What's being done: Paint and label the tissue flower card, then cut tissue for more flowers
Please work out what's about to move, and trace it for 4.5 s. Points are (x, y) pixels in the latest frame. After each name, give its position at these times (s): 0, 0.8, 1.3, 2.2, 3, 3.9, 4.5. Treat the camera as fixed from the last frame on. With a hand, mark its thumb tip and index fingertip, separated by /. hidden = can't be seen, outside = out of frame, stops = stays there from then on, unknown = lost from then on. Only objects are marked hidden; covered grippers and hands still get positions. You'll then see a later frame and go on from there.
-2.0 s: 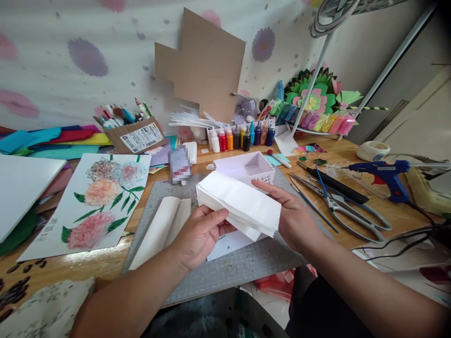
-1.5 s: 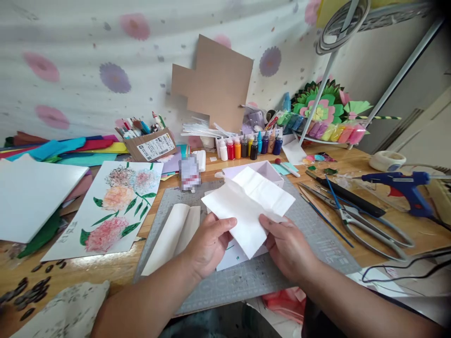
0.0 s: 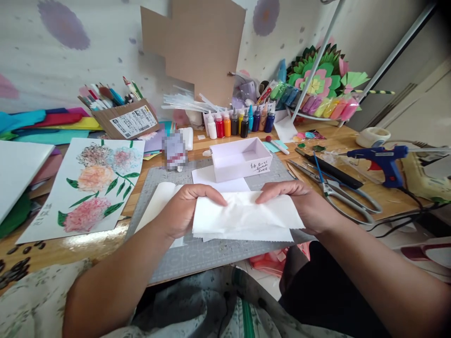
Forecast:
white folded tissue stack: (245, 216) (236, 181) (224, 180) (234, 212) (238, 215) (240, 213) (244, 211)
left hand: (224, 204)/(225, 197) (210, 186)/(220, 168) (208, 179)/(210, 170) (223, 197)/(227, 181) (220, 189)/(228, 187) (228, 205)/(233, 190) (231, 202)/(233, 189)
right hand: (265, 204)/(261, 202) (246, 188)/(244, 178) (264, 193)/(245, 176) (254, 195)/(245, 203) (251, 209)/(240, 207) (257, 199)/(251, 204) (262, 201)/(256, 203)

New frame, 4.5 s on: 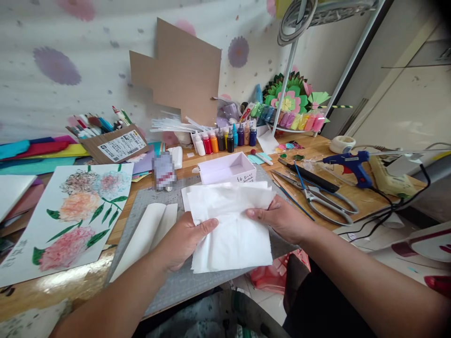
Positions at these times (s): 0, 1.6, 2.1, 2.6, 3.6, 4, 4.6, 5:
white folded tissue stack: (231, 226) (232, 234) (225, 207) (202, 212) (216, 227) (216, 225) (209, 213) (202, 209)
left hand: (217, 218)/(221, 205) (206, 218)/(209, 219) (169, 193)/(207, 186) (195, 198)/(209, 194) (215, 213)/(223, 205) (204, 207)/(223, 202) (209, 204)/(221, 196) (190, 195)/(209, 188)

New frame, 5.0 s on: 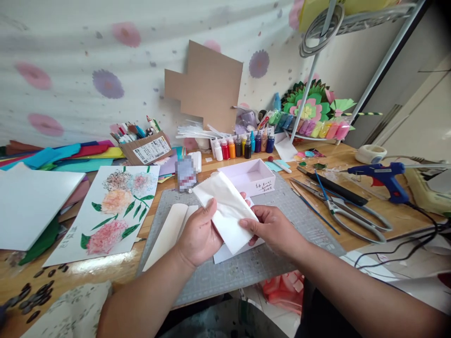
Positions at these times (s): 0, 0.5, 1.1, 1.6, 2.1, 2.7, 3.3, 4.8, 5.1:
white folded tissue stack: (226, 210) (225, 203) (224, 202) (241, 217) (245, 199) (241, 198) (229, 207) (226, 209) (239, 219)
left hand: (216, 197)/(232, 191) (223, 197)/(231, 194) (230, 205)/(230, 192) (243, 218)/(245, 211) (228, 212)/(234, 201) (218, 211)/(227, 197) (233, 211)/(234, 199) (227, 201)/(233, 199) (239, 220)/(244, 212)
right hand: (237, 221)/(243, 226) (241, 204)/(247, 218) (241, 217)/(244, 224) (248, 207)/(252, 210) (198, 263)/(194, 263) (148, 331)/(151, 333) (262, 225)/(259, 229) (247, 235)/(254, 234) (245, 216)/(246, 215)

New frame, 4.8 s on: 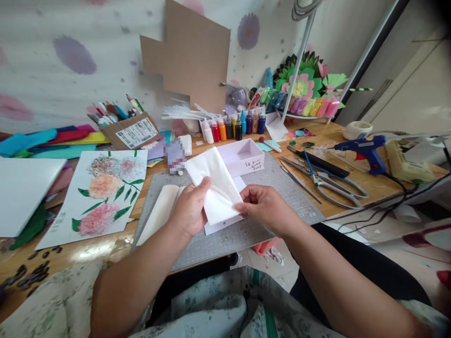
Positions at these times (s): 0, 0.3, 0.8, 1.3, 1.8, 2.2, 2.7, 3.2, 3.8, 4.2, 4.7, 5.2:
white folded tissue stack: (214, 185) (226, 192) (220, 188) (213, 186) (216, 188) (213, 181) (214, 195) (214, 195) (211, 197) (209, 193) (212, 197) (200, 190)
left hand: (214, 177)/(221, 176) (226, 193)/(231, 188) (220, 191)/(224, 188) (203, 190)/(212, 188) (206, 194)/(214, 194) (212, 191)/(212, 200) (213, 182)/(215, 197) (212, 181)/(214, 198) (208, 178)/(211, 194) (198, 176)/(202, 187) (212, 181)/(215, 183) (189, 173)/(197, 174)
right hand: (234, 207)/(241, 206) (230, 187)/(232, 188) (231, 174)/(235, 171) (224, 182)/(213, 173) (223, 184)/(214, 180) (216, 179)/(218, 181) (219, 166)/(225, 175) (219, 166)/(214, 161) (211, 165)/(212, 153) (213, 172)/(219, 184) (230, 161)/(227, 166) (209, 182)/(219, 195)

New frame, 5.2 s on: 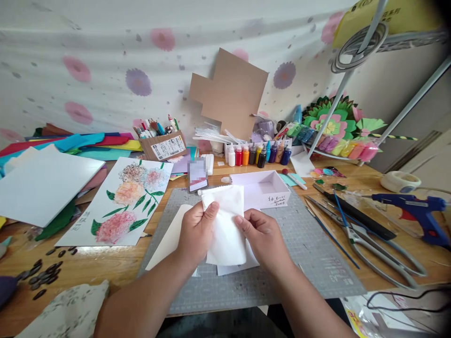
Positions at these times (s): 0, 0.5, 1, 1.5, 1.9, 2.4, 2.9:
white folded tissue stack: (225, 223) (226, 213) (217, 202) (214, 200) stops
blue paintbrush: (341, 210) (341, 210) (341, 210) (341, 210) (341, 210) (329, 205) (327, 222)

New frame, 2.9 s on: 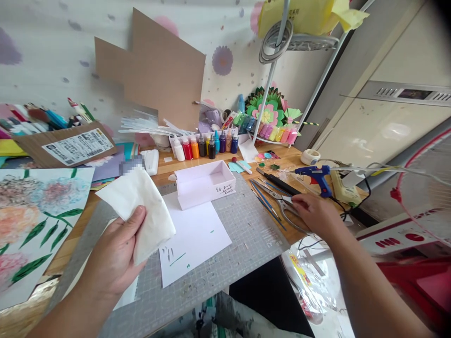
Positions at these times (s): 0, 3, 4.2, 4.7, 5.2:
large silver scissors: (285, 204) outside (167, 337) (173, 326) (178, 318)
left hand: (155, 211)/(152, 210) (133, 209)/(143, 205) (139, 205)/(148, 203) (142, 208)/(148, 206) (134, 218)/(149, 209)
right hand: (294, 203)/(289, 200) outside/(177, 300) outside/(178, 319) unknown

